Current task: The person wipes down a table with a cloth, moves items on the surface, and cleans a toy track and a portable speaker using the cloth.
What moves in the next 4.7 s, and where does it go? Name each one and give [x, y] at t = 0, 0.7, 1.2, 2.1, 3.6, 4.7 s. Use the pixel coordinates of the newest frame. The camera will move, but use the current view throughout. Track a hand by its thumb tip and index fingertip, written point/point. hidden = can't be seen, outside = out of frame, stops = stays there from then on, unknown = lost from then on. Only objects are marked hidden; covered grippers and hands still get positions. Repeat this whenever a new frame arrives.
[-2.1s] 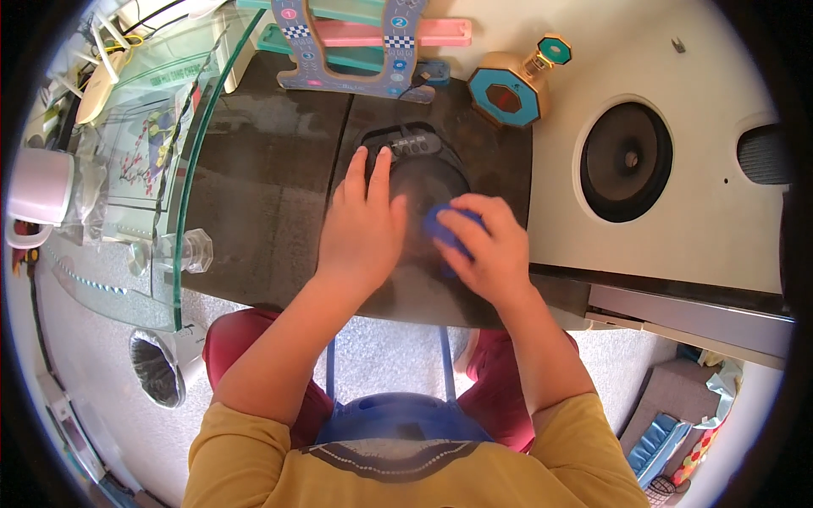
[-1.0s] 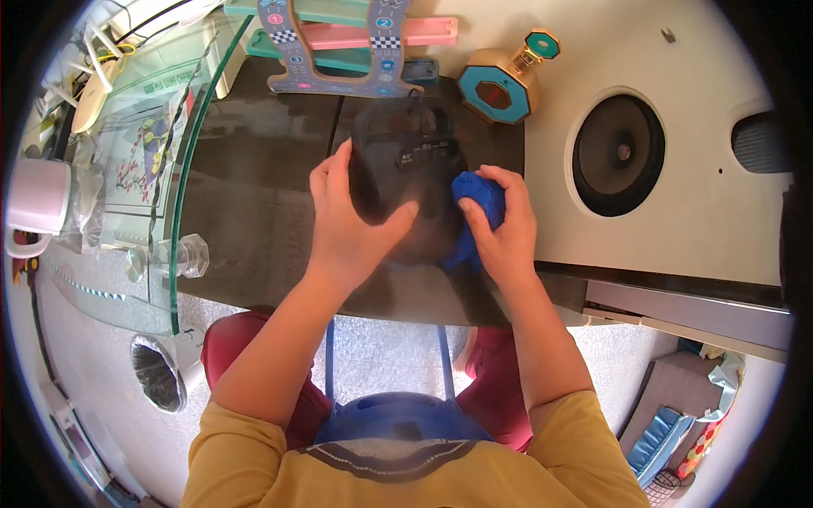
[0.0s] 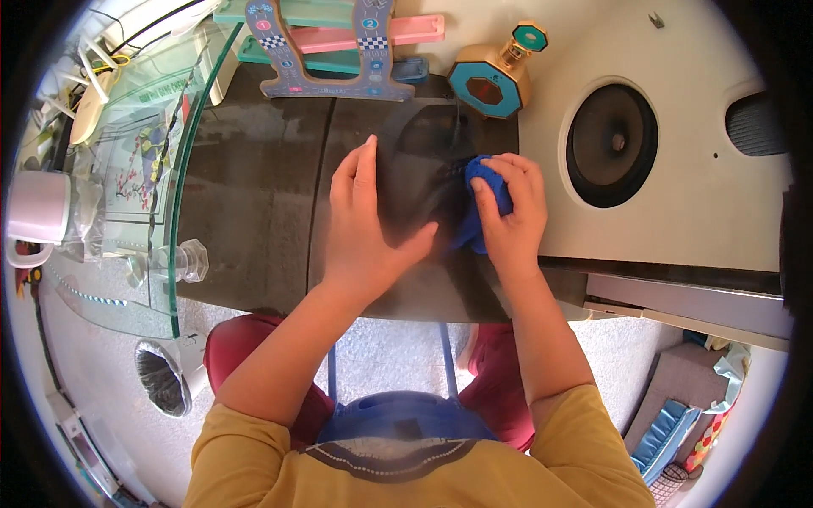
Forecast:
black portable speaker: [422, 175] [424, 175] [405, 187] [402, 187] [417, 197] [425, 199]
blue cloth: [484, 201] [483, 192] [468, 202] [467, 205] [457, 202] [481, 201]
left hand: [420, 229]/[366, 137] [420, 225]/[367, 132] [386, 198]/[342, 138] [389, 196]/[342, 138] [424, 240]/[364, 148] [415, 219]/[367, 150]
right hand: [469, 187]/[481, 165] [471, 177]/[484, 156] [455, 185]/[464, 165] [456, 186]/[463, 168] [441, 207]/[440, 185] [467, 188]/[473, 168]

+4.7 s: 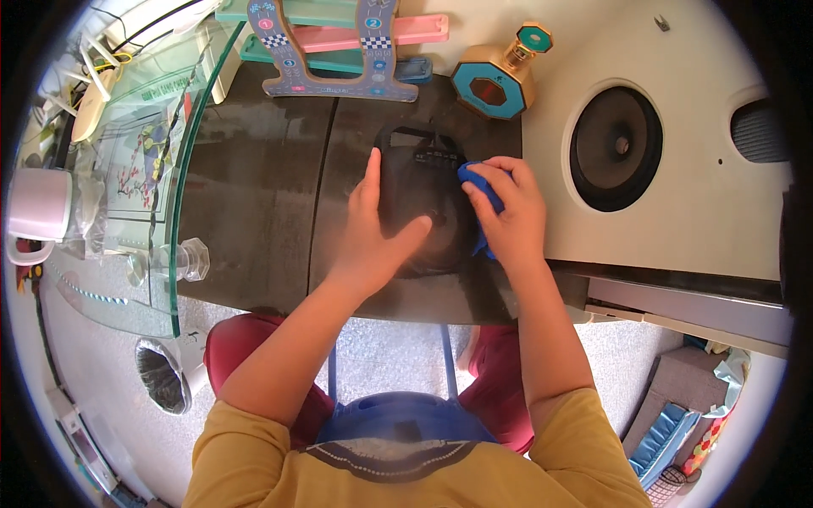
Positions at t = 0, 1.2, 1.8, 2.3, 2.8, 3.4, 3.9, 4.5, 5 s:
black portable speaker: [427, 201] [413, 185] [414, 184] [414, 181] hidden hidden hidden hidden hidden
blue cloth: [483, 203] [466, 212] [443, 223] [442, 228] [447, 226] [461, 214] [448, 223] [456, 214] [466, 207]
left hand: [416, 221]/[369, 151] [389, 207]/[365, 153] stops
right hand: [468, 190]/[475, 170] [456, 201]/[463, 179] [436, 225]/[438, 204] [434, 229]/[433, 206] [435, 225]/[437, 201] [452, 206]/[459, 182] [436, 226]/[436, 204] [448, 205]/[454, 184] [457, 194]/[465, 174]

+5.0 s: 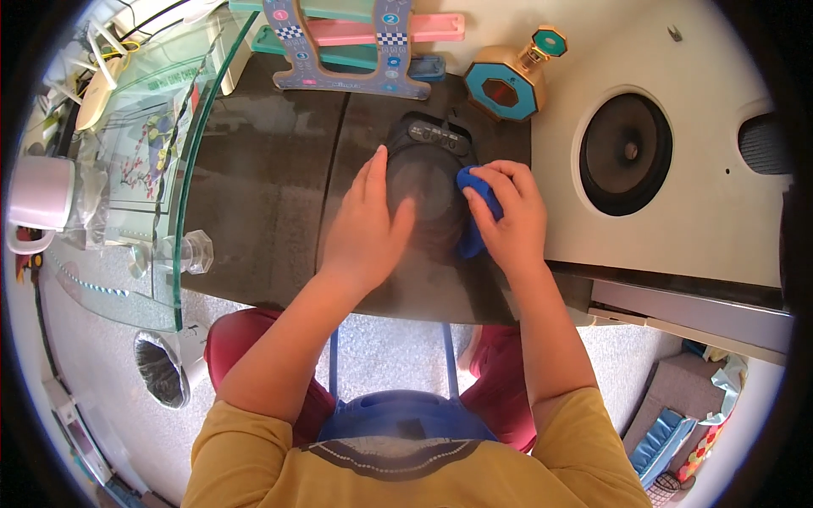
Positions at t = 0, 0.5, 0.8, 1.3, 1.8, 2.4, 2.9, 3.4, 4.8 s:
blue cloth: [476, 207] [465, 215] [477, 208] [468, 211] [452, 224] [465, 212] [473, 210] [459, 218] [476, 207]
right hand: [467, 194]/[476, 174] [455, 208]/[461, 187] [469, 192]/[478, 172] [458, 204]/[466, 183] [442, 225]/[446, 201] [454, 208]/[459, 185] [460, 203]/[468, 181] [450, 217]/[455, 193] [466, 198]/[475, 176]

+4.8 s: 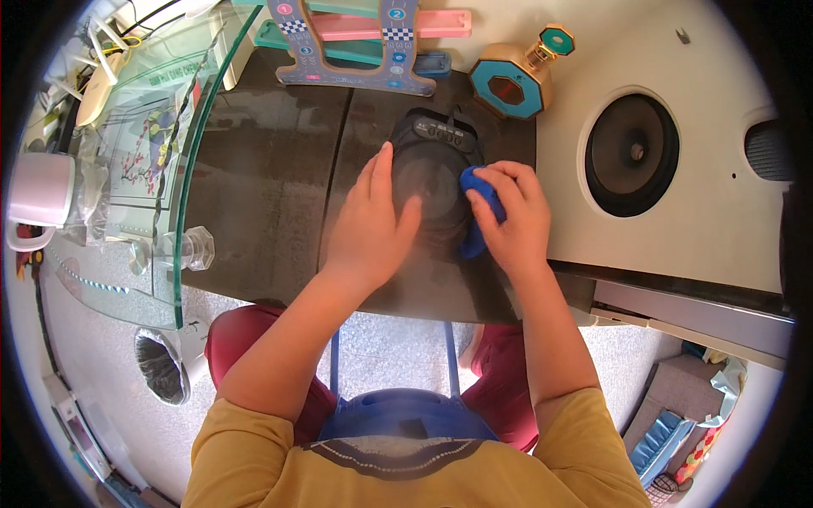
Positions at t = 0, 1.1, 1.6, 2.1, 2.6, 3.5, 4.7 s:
black portable speaker: hidden hidden [430, 177] [432, 177] [405, 163] [412, 173] [451, 127]
blue cloth: [480, 206] [473, 211] [490, 208] [490, 207] [460, 218] [469, 226] [474, 230]
right hand: [470, 196]/[480, 174] [465, 199]/[473, 177] [489, 171]/[498, 158] [487, 178]/[496, 159] [454, 208]/[457, 182] [468, 185]/[472, 169] [430, 252]/[435, 217]

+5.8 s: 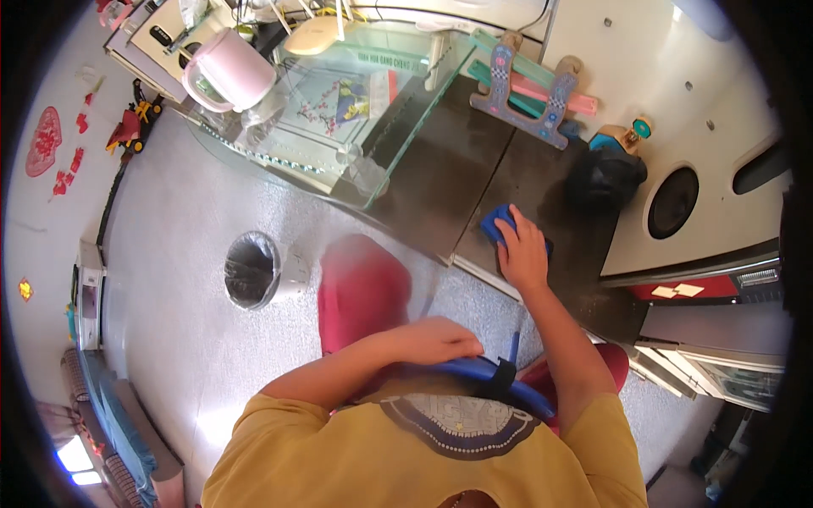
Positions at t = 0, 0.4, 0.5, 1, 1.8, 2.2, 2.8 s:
blue cloth: [509, 230] [508, 230] [502, 229] [506, 231] [488, 233] stops
blue chair: [489, 377] [474, 391] [475, 395] [420, 369] [391, 333] [401, 349] [345, 321]
left hand: [474, 353]/[472, 352] [472, 380]/[480, 369] [463, 389]/[472, 373] [403, 369]/[414, 356] [351, 274]/[360, 267] [348, 328]/[373, 334] [295, 289]/[301, 302]
right hand: [504, 244]/[500, 222] [507, 251]/[501, 227] [507, 256]/[499, 231] [518, 263]/[508, 235] [457, 265]/[454, 242] [424, 337]/[415, 371] [371, 315]/[366, 339]

